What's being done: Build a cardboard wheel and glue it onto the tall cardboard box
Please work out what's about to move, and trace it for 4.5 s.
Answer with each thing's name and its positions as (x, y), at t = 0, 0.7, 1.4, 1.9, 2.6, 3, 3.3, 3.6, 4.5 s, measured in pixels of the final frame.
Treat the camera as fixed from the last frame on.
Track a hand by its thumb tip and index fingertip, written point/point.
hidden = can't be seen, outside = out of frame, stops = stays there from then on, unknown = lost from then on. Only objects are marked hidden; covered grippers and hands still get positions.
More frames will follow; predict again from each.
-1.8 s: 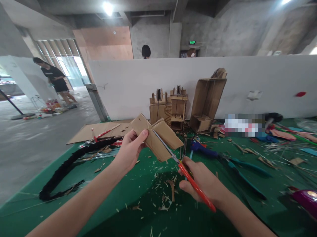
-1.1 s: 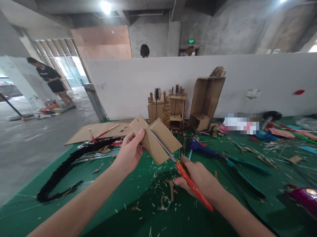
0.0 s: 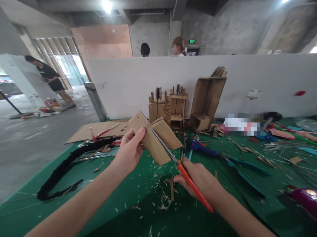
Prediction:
red and yellow scissors: (181, 169) (181, 168) (194, 155) (193, 156) (196, 154) (197, 156) (190, 158) (187, 164) (182, 169)
cardboard piece with small hole: (150, 139) (149, 139) (158, 155) (160, 160) (159, 164) (139, 135) (140, 150) (143, 142) (150, 135)
creased cardboard strip: (167, 134) (166, 134) (173, 150) (175, 157) (175, 156) (178, 158) (174, 160) (171, 169) (171, 169)
left hand: (145, 128)/(146, 127) (145, 128)/(146, 127) (158, 144)/(154, 136) (165, 145)/(163, 141) (164, 143)/(160, 140) (143, 129)/(140, 127) (145, 131)/(145, 127) (145, 131)/(144, 126) (150, 130)/(146, 123)
right hand: (171, 175)/(179, 169) (170, 176)/(180, 168) (178, 162)/(182, 157) (174, 164)/(181, 160) (175, 162)/(184, 160) (176, 160)/(184, 160) (175, 161)/(183, 160) (177, 166)/(186, 166) (173, 173)/(179, 175)

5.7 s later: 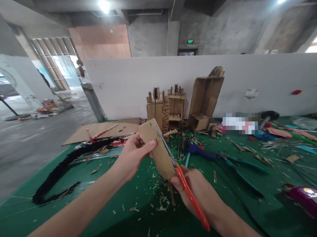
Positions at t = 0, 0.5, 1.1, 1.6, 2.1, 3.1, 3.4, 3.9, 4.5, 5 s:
red and yellow scissors: (180, 173) (180, 173) (186, 165) (186, 155) (188, 156) (188, 159) (187, 162) (186, 163) stops
cardboard piece with small hole: (158, 150) (160, 154) (155, 157) (159, 155) (160, 154) (144, 141) (147, 145) stops
left hand: (158, 141)/(155, 141) (160, 145)/(157, 143) (158, 144)/(155, 141) (157, 158)/(156, 157) (157, 157)/(158, 156) (151, 137)/(152, 134) (156, 141)/(155, 142) (156, 141)/(155, 141) (156, 142)/(155, 142) (156, 143)/(153, 144)
right hand: (169, 175)/(174, 187) (170, 178)/(177, 192) (176, 165)/(186, 179) (179, 156)/(187, 167) (180, 156)/(188, 168) (182, 164)/(189, 172) (180, 168)/(187, 174) (180, 171)/(187, 173) stops

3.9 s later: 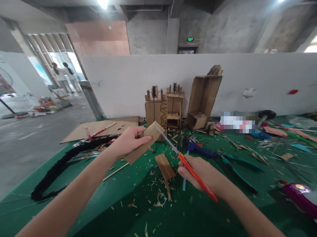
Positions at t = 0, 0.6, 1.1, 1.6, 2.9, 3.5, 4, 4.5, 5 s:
red and yellow scissors: (183, 160) (182, 162) (182, 161) (182, 161) (186, 153) (193, 151) (194, 151) (192, 151) (189, 154)
cardboard piece with small hole: (144, 144) (145, 144) (144, 144) (144, 144) (156, 155) (154, 146) (154, 148) (154, 148) (151, 153)
creased cardboard strip: (165, 167) (165, 167) (165, 167) (165, 167) (167, 170) (170, 163) (171, 156) (170, 157) (169, 161)
left hand: (153, 138)/(152, 139) (154, 140)/(153, 140) (153, 141)/(151, 142) (153, 140)/(152, 142) (160, 162)/(158, 155) (164, 149)/(162, 144) (163, 146)/(160, 143) (159, 153)/(160, 152) (156, 158)/(161, 156)
right hand: (176, 168)/(183, 170) (176, 169)/(185, 171) (176, 169)/(185, 171) (177, 164)/(187, 172) (179, 154)/(185, 165) (177, 154)/(183, 161) (177, 160)/(183, 160) (176, 159)/(182, 160) (175, 162)/(179, 165)

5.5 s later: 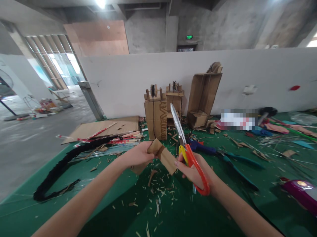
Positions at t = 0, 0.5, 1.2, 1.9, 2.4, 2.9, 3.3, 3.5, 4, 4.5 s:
red and yellow scissors: (188, 152) (186, 153) (187, 153) (181, 154) (178, 163) (177, 166) (177, 165) (177, 166) (177, 165) (181, 163)
cardboard piece with small hole: (151, 152) (151, 152) (148, 152) (146, 147) (135, 136) (140, 136) (141, 137) (141, 138) (143, 139) (150, 137)
right hand: (174, 163)/(179, 165) (172, 164)/(177, 166) (170, 162)/(176, 163) (175, 159)/(181, 161) (172, 169)/(181, 170) (171, 173)/(181, 174) (171, 172)/(180, 174) (171, 173)/(181, 174) (170, 171)/(183, 173) (174, 170)/(180, 173)

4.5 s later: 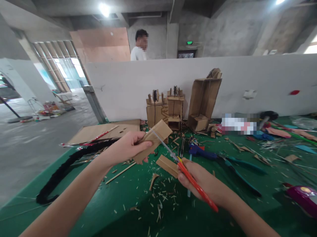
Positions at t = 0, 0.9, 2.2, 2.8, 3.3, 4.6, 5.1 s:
cardboard piece with small hole: (153, 141) (145, 130) (156, 132) (155, 133) (151, 142) (147, 135) (150, 135)
left hand: (153, 144)/(152, 147) (147, 136)/(147, 128) (157, 139)/(154, 135) (156, 140)/(153, 138) (156, 145)/(153, 145) (152, 135)/(151, 140) (155, 136)/(153, 142)
right hand: (176, 174)/(182, 178) (178, 171)/(180, 177) (175, 173)/(182, 178) (175, 172)/(187, 180) (173, 171)/(187, 183) (175, 178)/(178, 177) (175, 176)/(178, 177)

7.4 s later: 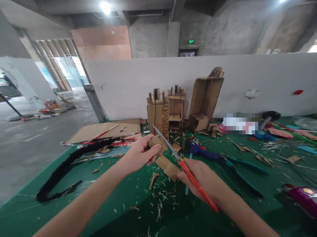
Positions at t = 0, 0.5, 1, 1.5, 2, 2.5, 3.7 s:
cardboard piece with small hole: (158, 144) (151, 136) (154, 141) (154, 143) (153, 134) (155, 137) (154, 136)
left hand: (163, 144)/(160, 150) (159, 139)/(155, 141) (164, 146)/(159, 151) (164, 146)/(159, 153) (158, 134)/(152, 144) (161, 138)/(156, 146) (160, 138)/(155, 147)

